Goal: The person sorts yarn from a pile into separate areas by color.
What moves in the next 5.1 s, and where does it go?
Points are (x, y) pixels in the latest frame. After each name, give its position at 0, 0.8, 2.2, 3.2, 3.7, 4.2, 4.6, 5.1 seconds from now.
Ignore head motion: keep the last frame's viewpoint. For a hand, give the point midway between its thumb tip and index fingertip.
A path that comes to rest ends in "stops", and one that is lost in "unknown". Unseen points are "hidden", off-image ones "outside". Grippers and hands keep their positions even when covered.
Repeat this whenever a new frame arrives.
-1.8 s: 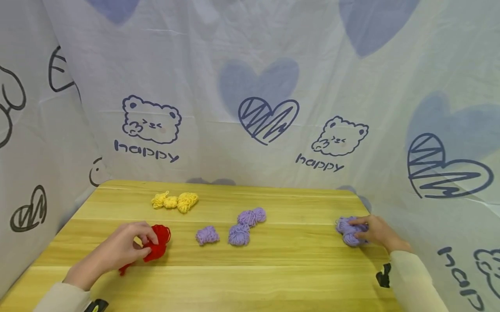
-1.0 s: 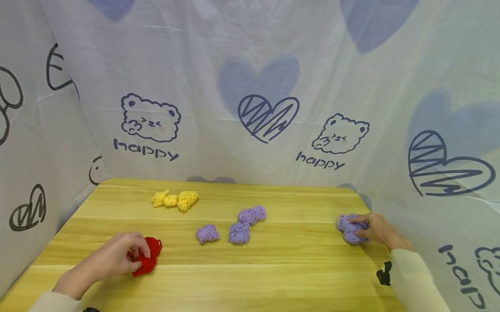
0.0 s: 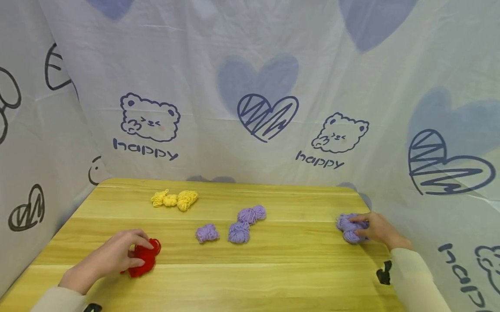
right hand: (345, 224) (344, 223) (276, 210) (251, 213) (251, 214) (253, 215) (255, 214) (257, 214)

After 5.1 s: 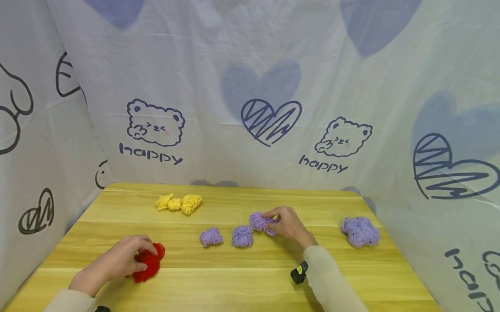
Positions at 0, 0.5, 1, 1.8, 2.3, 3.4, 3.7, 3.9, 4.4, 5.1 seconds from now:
long lilac yarn bundle: (263, 224) (270, 224) (277, 223) (293, 224) (303, 224) (320, 226) (323, 227) (325, 229) (328, 230) (331, 231)
right hand: (261, 218) (269, 218) (275, 217) (291, 218) (301, 218) (316, 220) (320, 221) (322, 222) (324, 224) (327, 225)

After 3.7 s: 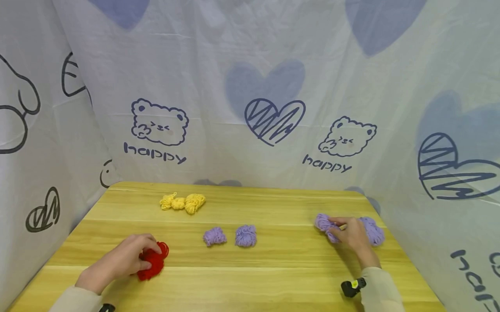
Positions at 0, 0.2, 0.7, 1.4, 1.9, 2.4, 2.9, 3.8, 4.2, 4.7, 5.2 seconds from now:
long lilac yarn bundle: (327, 227) (329, 229) (332, 230) (335, 231) (337, 231) stops
right hand: (323, 221) (325, 222) (328, 224) (330, 225) (332, 226) (333, 226) (332, 221) (293, 214) (277, 218) (266, 221) (255, 226)

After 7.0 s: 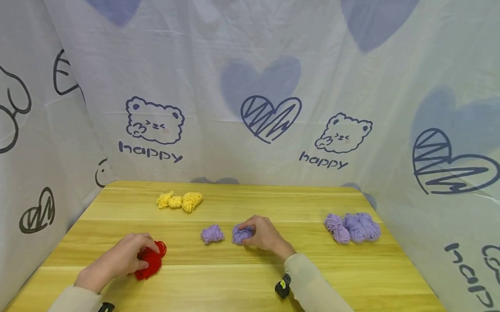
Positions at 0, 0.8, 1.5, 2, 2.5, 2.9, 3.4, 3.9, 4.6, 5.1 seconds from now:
round lavender yarn bundle: (243, 234) (245, 234) (249, 232) (255, 230) (262, 228) (269, 228) (277, 228) (285, 227) (298, 228) (307, 229)
right hand: (238, 232) (241, 232) (245, 231) (250, 229) (258, 227) (264, 227) (272, 227) (280, 226) (293, 226) (301, 227)

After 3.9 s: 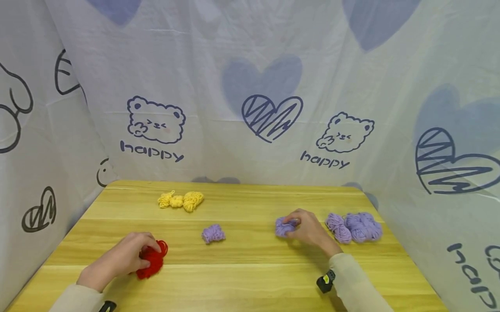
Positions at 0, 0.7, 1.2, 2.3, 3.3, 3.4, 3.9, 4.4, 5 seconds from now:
round lavender yarn bundle: (286, 227) (300, 228) (309, 228) (320, 230) (322, 230) stops
right hand: (281, 226) (294, 226) (302, 227) (314, 228) (315, 229) (315, 229) (318, 226) (306, 215) (275, 216)

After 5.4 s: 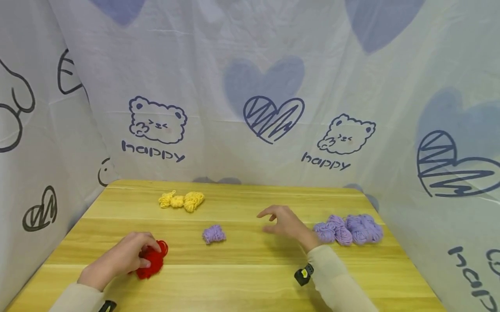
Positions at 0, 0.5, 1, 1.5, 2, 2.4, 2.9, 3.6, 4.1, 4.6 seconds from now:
small lilac yarn bundle: (214, 234) (214, 234) (214, 234) (214, 234) (214, 234) (213, 236) (214, 239) (219, 239) (222, 239) (223, 239)
right hand: (259, 219) (246, 223) (233, 227) (223, 230) (218, 231) (214, 233) (215, 234) (221, 235) (225, 234) (227, 234)

